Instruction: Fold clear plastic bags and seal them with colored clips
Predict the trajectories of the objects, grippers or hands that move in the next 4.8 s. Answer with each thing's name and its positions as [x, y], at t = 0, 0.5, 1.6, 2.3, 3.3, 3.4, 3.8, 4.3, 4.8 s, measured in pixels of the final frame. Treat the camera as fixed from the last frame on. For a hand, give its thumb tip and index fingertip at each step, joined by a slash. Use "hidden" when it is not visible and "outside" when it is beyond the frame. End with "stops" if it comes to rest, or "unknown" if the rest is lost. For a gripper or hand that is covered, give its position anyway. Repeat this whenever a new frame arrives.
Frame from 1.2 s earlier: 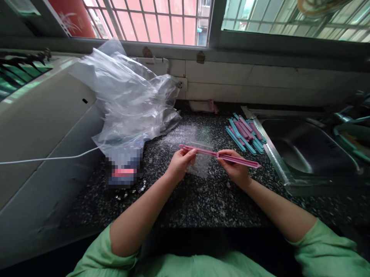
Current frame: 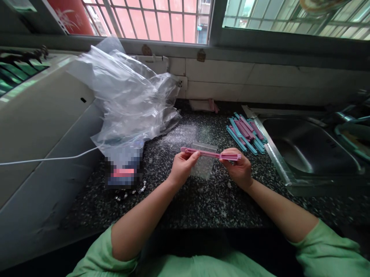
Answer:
pink sealing clip: [210, 154] [206, 153] [205, 153] [203, 152] [202, 154] [202, 154] [206, 156] [207, 160] [207, 159]
left hand: [202, 152]/[198, 158] [204, 153]/[201, 159] [207, 155]/[203, 161] [209, 156]/[204, 157] [209, 160]/[204, 160] [209, 158]/[202, 161] [200, 148]/[194, 158] [209, 160]/[202, 160] [209, 159]/[200, 162]
right hand: [221, 159]/[221, 157] [222, 158]/[220, 156] [220, 159]/[217, 156] [218, 159]/[215, 156] [218, 159]/[214, 156] [218, 159]/[214, 156] [216, 161]/[216, 153] [211, 167]/[214, 168] [211, 166]/[214, 168]

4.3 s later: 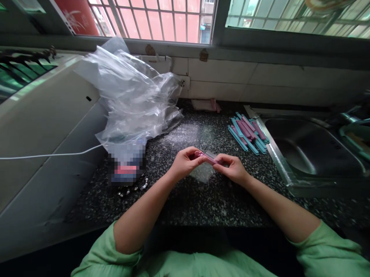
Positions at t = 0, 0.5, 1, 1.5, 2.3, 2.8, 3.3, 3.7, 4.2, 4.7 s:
pink sealing clip: [208, 158] [208, 158] [208, 158] [212, 151] [208, 154] [203, 151] [204, 131] [207, 115] [211, 105] [209, 103]
small folded clear plastic bag: [203, 166] [203, 167] [203, 168] [209, 160] [204, 160] [201, 160] [202, 137] [203, 120] [205, 105] [203, 104]
left hand: [210, 158]/[203, 159] [209, 158]/[201, 161] [209, 157]/[201, 162] [210, 161]/[203, 165] [207, 155]/[202, 156] [204, 150]/[200, 152] [197, 133]/[197, 137] [199, 120]/[195, 112] [203, 111]/[201, 105] [201, 109]/[200, 103]
right hand: [212, 166]/[214, 167] [212, 165]/[215, 167] [212, 165]/[214, 167] [217, 159]/[219, 161] [208, 167]/[211, 168] [213, 158]/[212, 156] [212, 139]/[213, 139] [212, 124]/[213, 124] [211, 111]/[213, 112] [208, 105]/[214, 107]

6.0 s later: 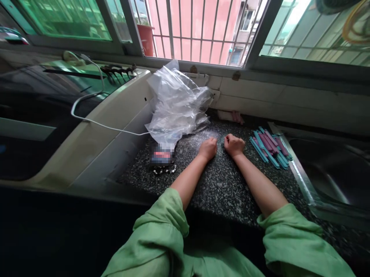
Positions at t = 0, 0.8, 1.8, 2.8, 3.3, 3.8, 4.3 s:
clear plastic zip bag: [175, 125] [176, 122] [209, 150] [231, 148] [231, 145] [232, 144] [241, 144]
left hand: [215, 144]/[216, 144] [177, 134]/[174, 130] [201, 118]/[200, 122] [218, 137]/[220, 138] [212, 133]/[213, 133] [210, 131]/[209, 123] [221, 137]/[217, 140]
right hand: [226, 138]/[227, 139] [194, 112]/[195, 113] [242, 142]/[237, 143] [252, 153]/[246, 153] [260, 153]/[257, 152] [270, 149]/[267, 151] [293, 141]/[287, 146]

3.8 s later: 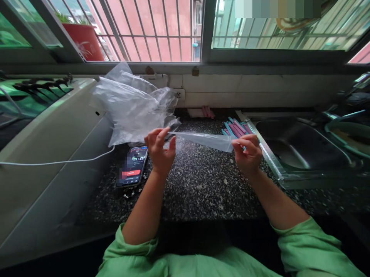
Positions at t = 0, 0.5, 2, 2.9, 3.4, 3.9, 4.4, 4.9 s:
clear plastic zip bag: [203, 142] [212, 139] [202, 148] [207, 160] [214, 175] [206, 188] [216, 195] [222, 197]
left hand: [174, 136]/[170, 128] [187, 140]/[185, 142] [181, 153]/[180, 158] [187, 171]/[185, 174] [196, 182]/[190, 186] [193, 152]/[191, 153] [205, 164]/[200, 168] [209, 168]/[201, 173]
right hand: [234, 141]/[233, 143] [252, 128]/[249, 134] [227, 147]/[229, 151] [224, 147]/[227, 151] [220, 152]/[226, 155] [215, 154]/[217, 155] [211, 151]/[210, 150] [207, 152]/[210, 156]

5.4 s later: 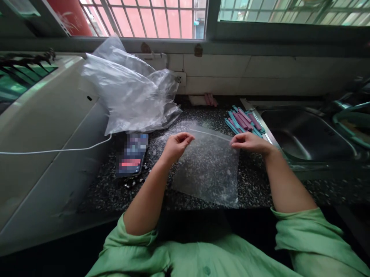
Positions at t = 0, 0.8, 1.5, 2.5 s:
clear plastic zip bag: [208, 167] [212, 176] [210, 177] [203, 182]
right hand: [230, 147]/[231, 148] [218, 148]/[216, 143] [206, 146]/[207, 148] [202, 148]/[203, 150]

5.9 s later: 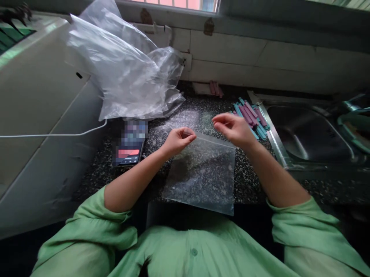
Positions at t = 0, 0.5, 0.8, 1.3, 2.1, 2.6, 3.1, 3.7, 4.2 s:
clear plastic zip bag: [202, 173] [198, 173] [199, 174] [200, 173] [198, 173] [193, 167] [190, 175] [191, 167] [194, 169]
left hand: [200, 137]/[194, 139] [198, 137]/[194, 139] [200, 139]/[195, 140] [199, 140]/[195, 141] [194, 139]/[193, 140] [194, 135]/[193, 137] [201, 143]/[202, 138] [193, 136]/[191, 138] [193, 138]/[192, 140]

